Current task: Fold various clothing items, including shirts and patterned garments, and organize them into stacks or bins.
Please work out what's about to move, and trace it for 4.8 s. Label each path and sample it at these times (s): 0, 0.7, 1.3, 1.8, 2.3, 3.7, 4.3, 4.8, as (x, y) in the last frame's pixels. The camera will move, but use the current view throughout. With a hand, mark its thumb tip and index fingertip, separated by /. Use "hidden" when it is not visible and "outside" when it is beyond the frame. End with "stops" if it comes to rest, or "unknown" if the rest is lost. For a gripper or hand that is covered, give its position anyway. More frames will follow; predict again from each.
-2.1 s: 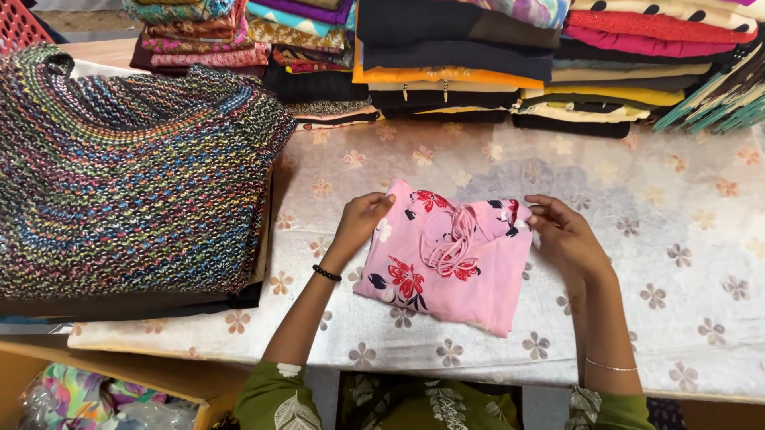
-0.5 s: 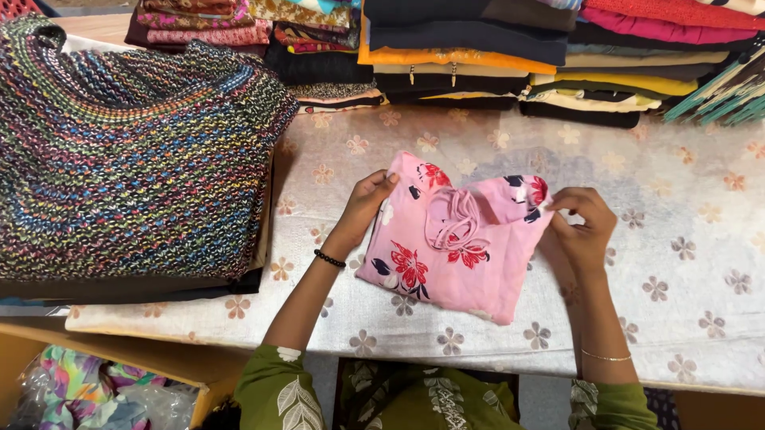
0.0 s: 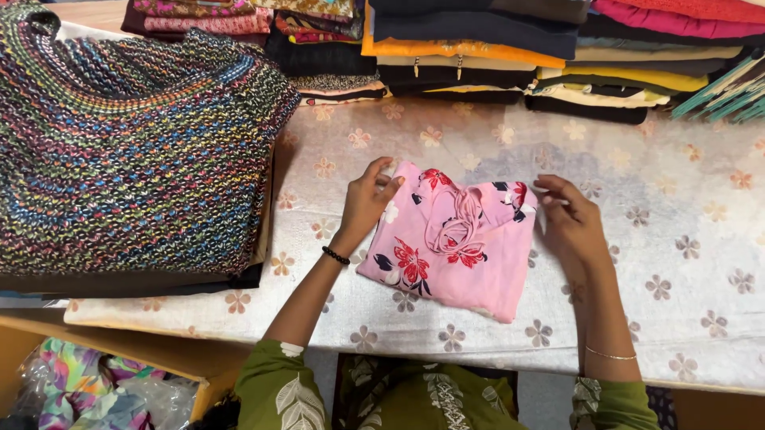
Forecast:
pink floral top: (449, 242) (450, 245) (451, 237) (449, 243) (478, 205) (460, 206) (460, 206) (453, 209)
left hand: (402, 179)/(391, 162) (423, 177)/(419, 150) (447, 161)/(445, 157) (401, 227)/(379, 225) (417, 202)/(410, 179) (453, 260)/(445, 216) (497, 291)/(498, 251) (465, 239)/(465, 229)
right hand: (546, 199)/(538, 183) (522, 190)/(518, 173) (500, 172)/(493, 163) (516, 249)/(515, 270) (541, 211)/(538, 200) (460, 243)/(473, 206) (554, 184)/(548, 175) (524, 156)/(527, 149)

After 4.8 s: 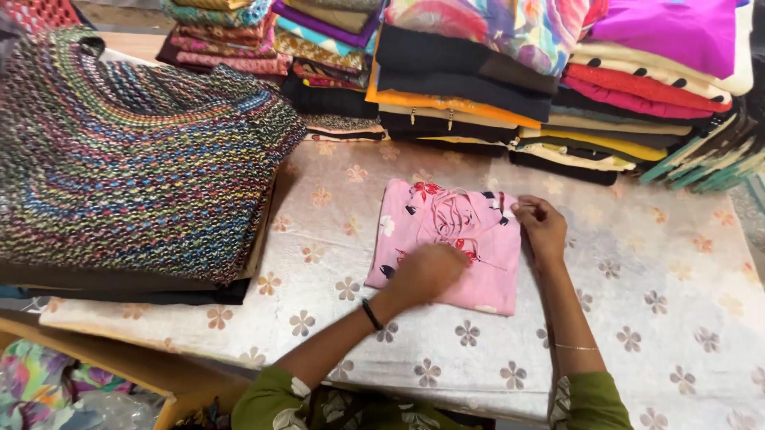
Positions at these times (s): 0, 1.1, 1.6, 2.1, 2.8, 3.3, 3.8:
pink floral top: (447, 245) (457, 243) (489, 260) outside outside stops
left hand: (457, 274)/(457, 265) (412, 234)/(398, 226) (449, 228)/(455, 216) outside outside outside outside
right hand: (516, 205)/(519, 199) (504, 241)/(505, 255) (544, 245)/(533, 227) outside outside unknown

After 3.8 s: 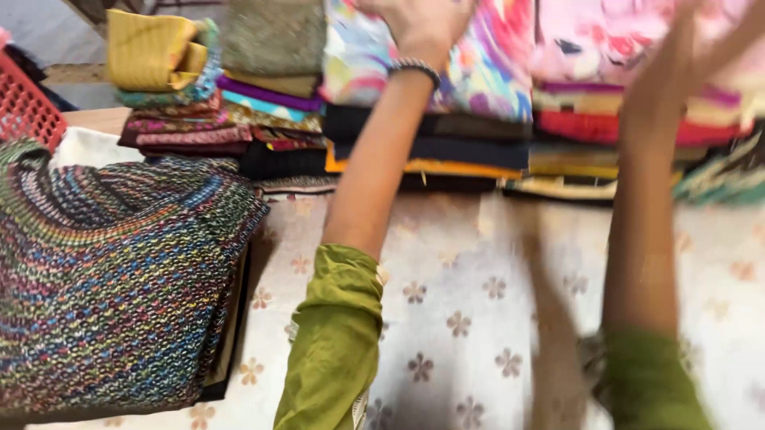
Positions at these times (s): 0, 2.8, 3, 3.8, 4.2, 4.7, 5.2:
black and tan striped cloth: hidden outside outside outside (378, 293) (611, 317) (515, 274)
left hand: outside outside outside outside (387, 391)/(417, 383) (424, 326)/(430, 306) (414, 301)/(413, 268)

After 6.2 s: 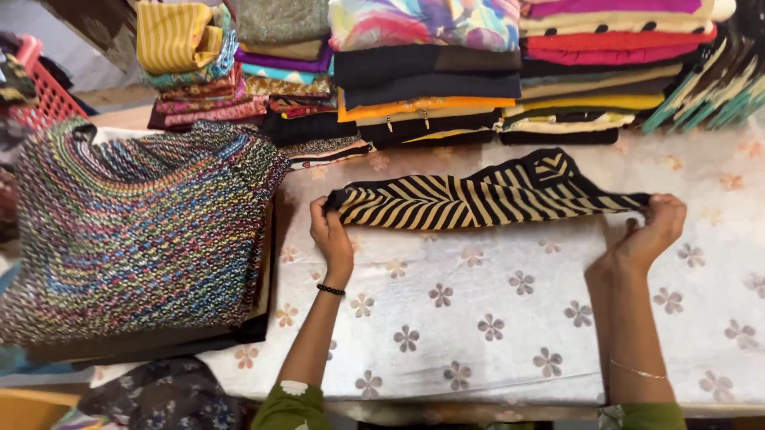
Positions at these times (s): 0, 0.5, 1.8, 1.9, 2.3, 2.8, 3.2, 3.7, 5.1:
black and tan striped cloth: (478, 197) (500, 217) (467, 233) (471, 236) (460, 245) (465, 237) (482, 233) (492, 252) (450, 263)
left hand: (333, 210)/(333, 203) (339, 208)/(339, 200) (385, 221)/(383, 208) (388, 232)/(388, 221) (370, 232)/(361, 215) (361, 237)/(347, 231) (359, 254)/(356, 247) (318, 220)/(314, 204) (319, 205)/(324, 202)
right hand: (659, 201)/(660, 203) (666, 212)/(666, 214) (582, 180)/(580, 183) (592, 177)/(592, 179) (567, 184)/(583, 176) (588, 152)/(593, 154) (664, 137)/(679, 122) (760, 135)/outside (626, 172)/(632, 162)

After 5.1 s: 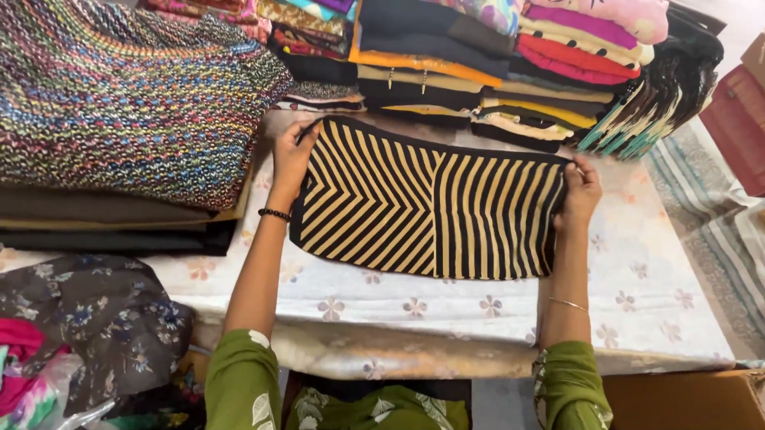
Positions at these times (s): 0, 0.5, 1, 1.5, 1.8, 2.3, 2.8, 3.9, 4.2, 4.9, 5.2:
black and tan striped cloth: (430, 205) (424, 206) (429, 203) (432, 202) (426, 208) (436, 202) (383, 179) (379, 178) (387, 177) (412, 158) (463, 122)
left hand: (319, 127)/(323, 128) (325, 146)/(322, 143) (316, 138)/(315, 133) (315, 139)/(313, 130) (312, 148)/(306, 120) (440, 225)/(435, 199) (435, 235)/(435, 209) (454, 258)/(429, 248) (446, 243)/(437, 241) (393, 143)/(387, 147) (396, 51)/(391, 42)
right hand: (573, 164)/(579, 157) (553, 176)/(558, 168) (556, 175)/(561, 168) (552, 176)/(555, 167) (524, 204)/(549, 202) (540, 192)/(537, 193) (355, 140)/(368, 110) (433, 150)/(425, 134) (432, 140)/(418, 134) (488, 123)/(485, 113) (549, 76)/(546, 70)

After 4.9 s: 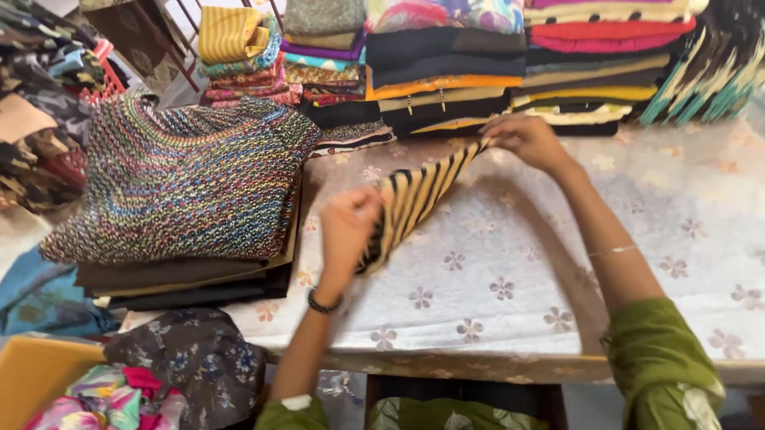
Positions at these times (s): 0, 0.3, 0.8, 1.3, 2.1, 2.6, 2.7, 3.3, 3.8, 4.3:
black and tan striped cloth: (412, 201) (447, 159) (474, 94) (469, 202) (472, 211) (471, 211) (469, 210) (498, 223) (485, 231) (484, 227)
left hand: (380, 196)/(377, 200) (359, 117)/(356, 109) (394, 50)/(386, 43) (409, 245)/(412, 240) (423, 212)/(416, 181) (435, 236)/(431, 226) (431, 255)/(428, 237) (428, 220)/(426, 217) (431, 216)/(429, 207) (451, 230)/(451, 207)
right hand: (489, 144)/(485, 135) (531, 89)/(526, 83) (574, 35)/(572, 22) (564, 229)/(553, 222) (524, 208)/(519, 179) (537, 233)/(526, 209) (545, 248)/(530, 221) (575, 188)/(564, 185) (539, 211)/(534, 178) (521, 219)/(510, 191)

